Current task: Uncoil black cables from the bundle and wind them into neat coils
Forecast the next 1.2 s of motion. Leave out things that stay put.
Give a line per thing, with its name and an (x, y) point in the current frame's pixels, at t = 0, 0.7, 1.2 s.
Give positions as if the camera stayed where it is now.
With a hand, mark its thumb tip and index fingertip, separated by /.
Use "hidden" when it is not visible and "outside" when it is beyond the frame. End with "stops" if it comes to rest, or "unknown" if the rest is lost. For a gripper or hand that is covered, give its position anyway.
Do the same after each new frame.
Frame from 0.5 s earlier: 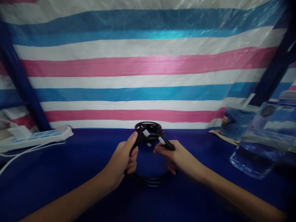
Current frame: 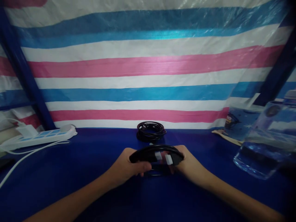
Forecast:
coiled black cable with white-capped plugs: (156, 159) (164, 162) (152, 154)
left hand: (153, 163)/(140, 172) (168, 197)/(149, 199) (151, 137)/(143, 143)
right hand: (162, 156)/(170, 165) (159, 146)/(159, 149) (156, 138)/(154, 144)

